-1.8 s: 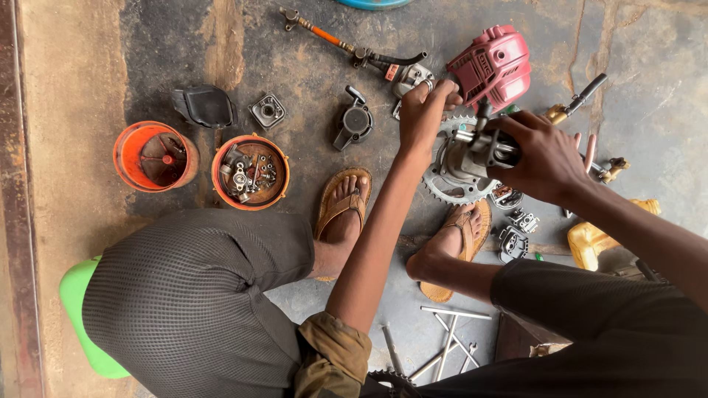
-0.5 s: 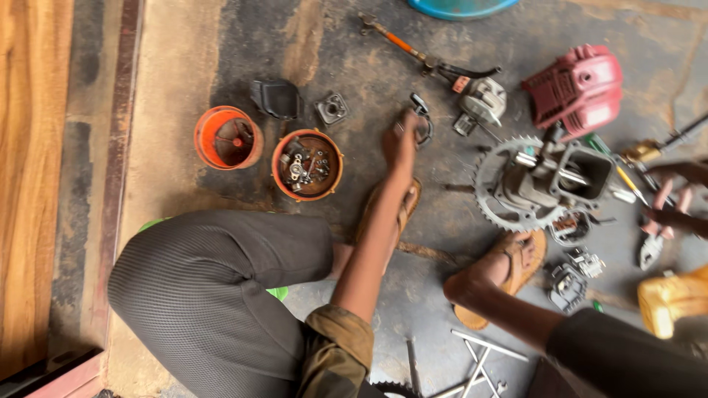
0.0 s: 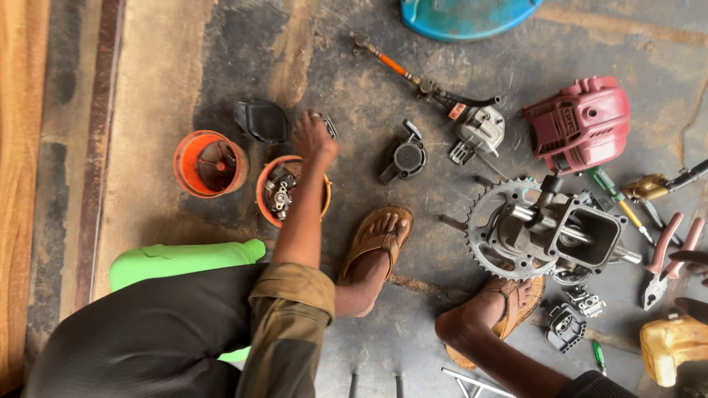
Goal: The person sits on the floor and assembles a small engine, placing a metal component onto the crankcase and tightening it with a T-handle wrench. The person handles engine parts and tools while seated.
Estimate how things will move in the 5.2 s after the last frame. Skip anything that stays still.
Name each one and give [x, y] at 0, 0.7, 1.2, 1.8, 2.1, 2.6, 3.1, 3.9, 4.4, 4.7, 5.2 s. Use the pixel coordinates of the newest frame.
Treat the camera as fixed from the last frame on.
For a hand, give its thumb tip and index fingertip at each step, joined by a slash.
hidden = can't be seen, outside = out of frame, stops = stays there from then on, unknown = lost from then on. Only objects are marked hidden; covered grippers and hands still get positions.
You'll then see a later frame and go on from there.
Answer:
square metal cover plate: [327, 126] [357, 83] outside outside outside outside outside [636, 218] [612, 211] [607, 209] [581, 199]
handful of small bolts: hidden hidden hidden hidden hidden hidden [448, 273] [411, 255] [408, 255] stops
left hand: [333, 139]/[314, 113] [357, 106]/[346, 63] [481, 276]/[539, 204] [494, 348]/[508, 332] [488, 365]/[545, 329] [503, 374]/[587, 331] [553, 297]/[632, 235] [545, 209]/[594, 173] [541, 211]/[586, 179] [545, 216]/[591, 184] [539, 210]/[577, 182]

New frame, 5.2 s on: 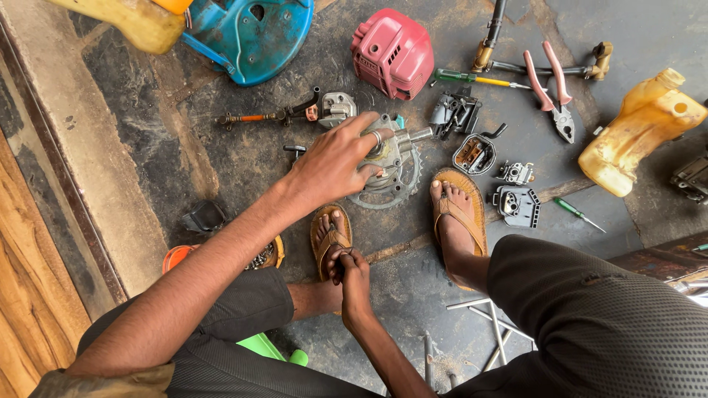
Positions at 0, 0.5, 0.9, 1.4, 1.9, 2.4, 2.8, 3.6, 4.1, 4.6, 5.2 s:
handful of small bolts: [340, 266] [340, 264] [340, 265] [343, 265] [347, 266] [375, 259] [380, 251] [387, 239] [376, 237] stops
left hand: [375, 172]/[382, 133] [418, 142]/[402, 68] [451, 101]/[435, 62] [420, 56]/[414, 23] [447, 98]/[434, 78] [300, 201]/[324, 191] [323, 236]/[349, 219] [367, 226]/[379, 222] [358, 225]/[369, 222] stops
right hand: [344, 255]/[334, 260] [344, 254]/[334, 257] [346, 252]/[336, 257] [348, 256]/[339, 259] [355, 250]/[343, 254] [411, 241]/[357, 229] [348, 264]/[338, 239] [376, 261]/[371, 244] [387, 180]/[378, 174] [409, 183]/[405, 177] [400, 190]/[418, 172]

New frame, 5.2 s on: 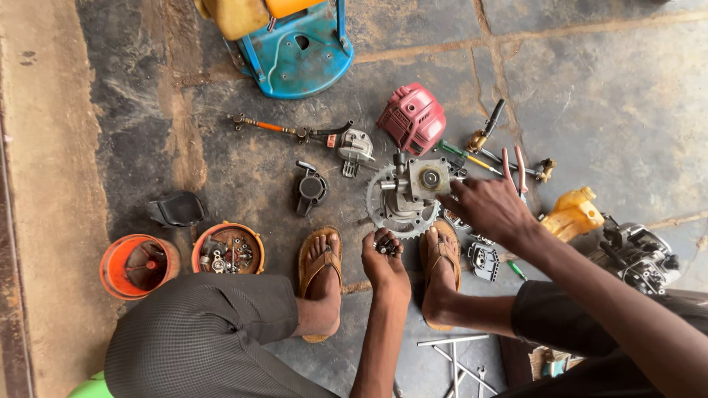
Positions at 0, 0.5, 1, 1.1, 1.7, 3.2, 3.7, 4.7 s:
right hand: [447, 205]/[457, 195] [448, 202]/[441, 191] [443, 198]/[446, 187] [443, 198]/[447, 189] [445, 200]/[453, 190] [447, 204]/[452, 195] [452, 207]/[447, 189] [449, 206]/[449, 197]

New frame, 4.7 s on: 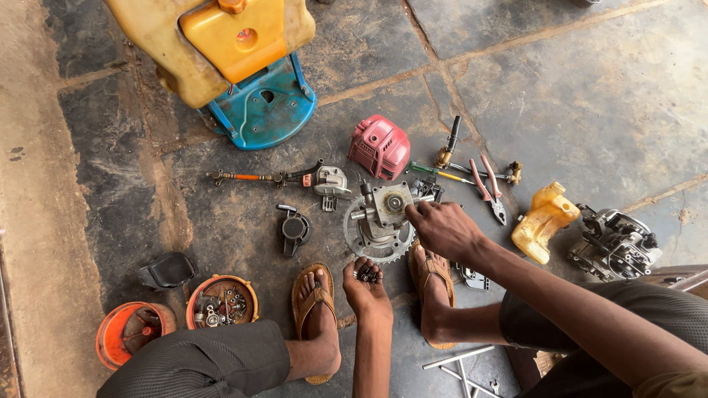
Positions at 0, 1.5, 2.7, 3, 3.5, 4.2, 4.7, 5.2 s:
left hand: [351, 261]/[361, 261] [349, 248]/[387, 222] [341, 261]/[365, 240] [343, 259]/[369, 239] [344, 257]/[369, 238] [341, 257]/[365, 239] stops
right hand: [419, 223]/[418, 214] [384, 270]/[375, 248] [407, 235]/[396, 228] [414, 241]/[402, 234] [424, 245]/[405, 233] [419, 238]/[403, 229] [410, 241]/[406, 226] [407, 243]/[391, 224]

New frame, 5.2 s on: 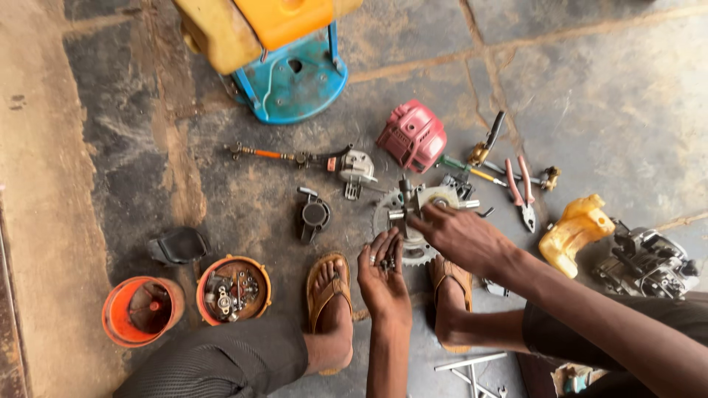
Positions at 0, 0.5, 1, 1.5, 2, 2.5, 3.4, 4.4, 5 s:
right hand: [434, 238]/[417, 216] [433, 232]/[422, 216] [432, 232]/[423, 216] [424, 230]/[433, 230] [434, 231]/[425, 211] [438, 236]/[422, 216] [441, 240]/[421, 220] [427, 236]/[427, 217] [423, 230]/[431, 226]

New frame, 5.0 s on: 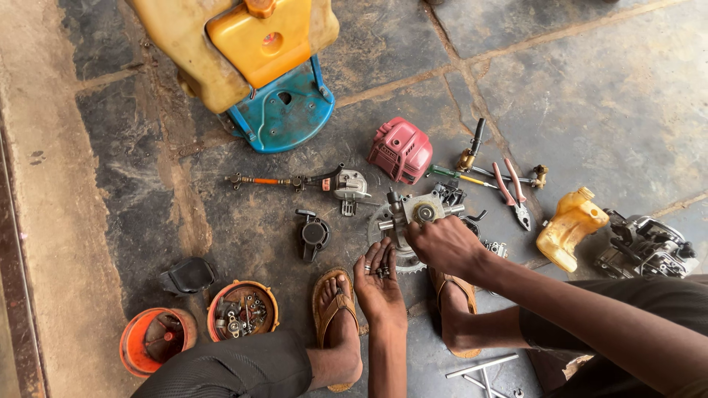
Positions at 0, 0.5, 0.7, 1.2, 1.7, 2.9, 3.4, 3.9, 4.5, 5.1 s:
left hand: [358, 258]/[377, 245] [360, 258]/[378, 246] [358, 258]/[377, 246] [360, 258]/[378, 246] [366, 255]/[380, 239] [376, 260]/[374, 247] stops
right hand: [419, 240]/[426, 235] [421, 244]/[419, 231] [425, 242]/[420, 226] [427, 245]/[421, 229] [415, 241]/[428, 233] [446, 195]/[434, 189] [442, 196]/[432, 190] [435, 199]/[439, 191] [441, 198]/[436, 188] [441, 197]/[455, 202]

